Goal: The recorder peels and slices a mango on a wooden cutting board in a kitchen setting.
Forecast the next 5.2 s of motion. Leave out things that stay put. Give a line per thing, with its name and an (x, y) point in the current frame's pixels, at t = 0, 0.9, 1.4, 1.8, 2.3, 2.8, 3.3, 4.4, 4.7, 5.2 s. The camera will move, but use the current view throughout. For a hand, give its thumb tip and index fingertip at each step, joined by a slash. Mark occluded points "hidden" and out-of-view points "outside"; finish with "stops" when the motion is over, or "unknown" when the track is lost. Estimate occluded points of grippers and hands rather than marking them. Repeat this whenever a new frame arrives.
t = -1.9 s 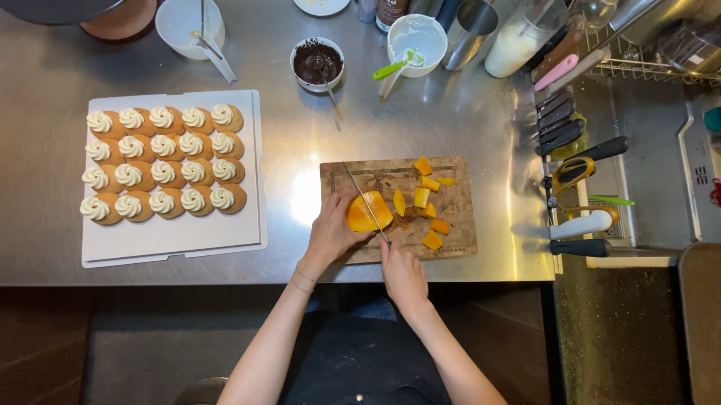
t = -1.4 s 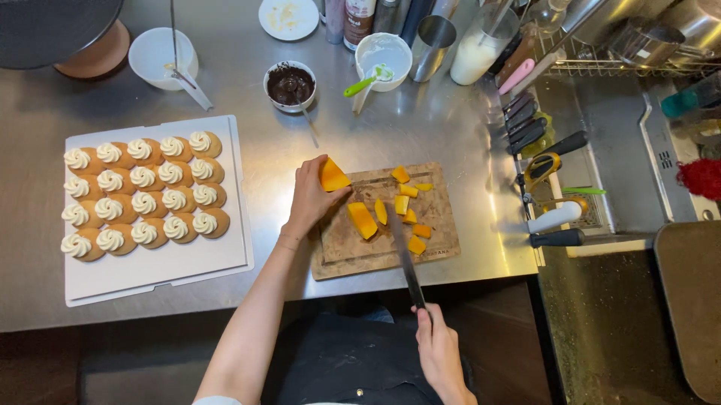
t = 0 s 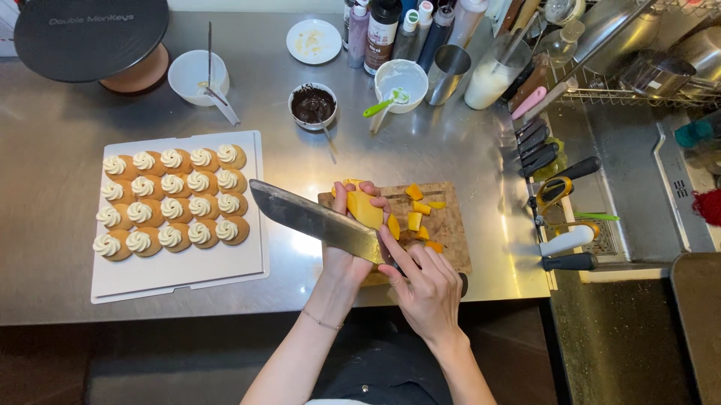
large kitchen knife with black handle: (349, 235) (354, 240) (351, 242) (343, 252) (349, 253) (356, 252) (368, 247) (407, 252) (388, 272) (385, 268)
mango wedge: (364, 209) (367, 214) (366, 220) (354, 226) (355, 226) (359, 250) (363, 276) (365, 241) (355, 233) (356, 229)
strip of yellow mango peel: hidden (376, 223) (377, 232) (367, 244) (373, 255) (376, 266) (388, 269) (418, 274) (395, 288) (391, 284)
left hand: (335, 185)/(347, 189) (339, 187)/(352, 191) (345, 188)/(361, 198) (300, 190)/(351, 216) (282, 200)/(354, 226) (287, 196)/(361, 243) (315, 200)/(388, 239) (372, 250)/(364, 232) (365, 244)/(355, 226) (355, 241)/(353, 227)
right hand: (379, 265)/(383, 228) (391, 265)/(394, 227) (397, 270)/(395, 228) (392, 276)/(387, 234) (399, 274)/(394, 237) (410, 275)/(399, 235) (420, 271)/(409, 234) (436, 291)/(426, 282) (416, 302)/(408, 295) (409, 295)/(402, 290)

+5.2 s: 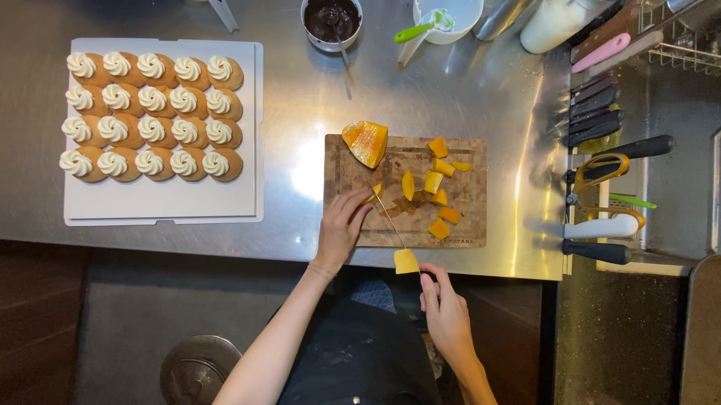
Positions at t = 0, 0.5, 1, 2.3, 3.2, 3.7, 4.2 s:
large kitchen knife with black handle: (401, 242) (410, 251) (400, 245) (552, 341) (561, 295) (405, 179) (373, 218)
mango wedge: (374, 192) (374, 194) (381, 192) (391, 188) (429, 206) (400, 182) (420, 196)
strip of yellow mango peel: (406, 261) (420, 278) (407, 265) (550, 351) hidden hidden hidden
left hand: (370, 208)/(370, 191) (370, 208)/(368, 191) (368, 211)/(371, 196) (393, 200)/(392, 169) (425, 194)/(429, 188) (395, 161)/(406, 143) (345, 111)/(442, 154)
right hand: (424, 278)/(418, 268) (438, 296)/(430, 288) (424, 285)/(416, 278) (565, 375)/(542, 355) (545, 340)/(520, 328) (450, 263)/(439, 221) (434, 274)/(424, 222)

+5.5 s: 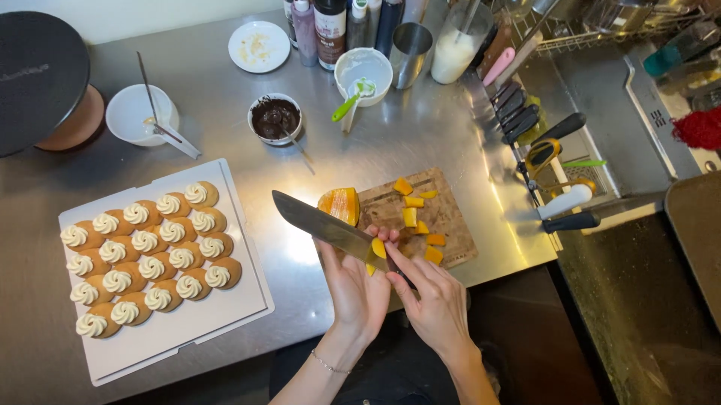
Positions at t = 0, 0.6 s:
large kitchen knife with black handle: (356, 242) (398, 244)
mango wedge: (377, 249) (375, 271)
left hand: (312, 236)/(373, 232) (358, 290)/(375, 278)
right hand: (391, 276)/(390, 244) (417, 272)/(414, 258)

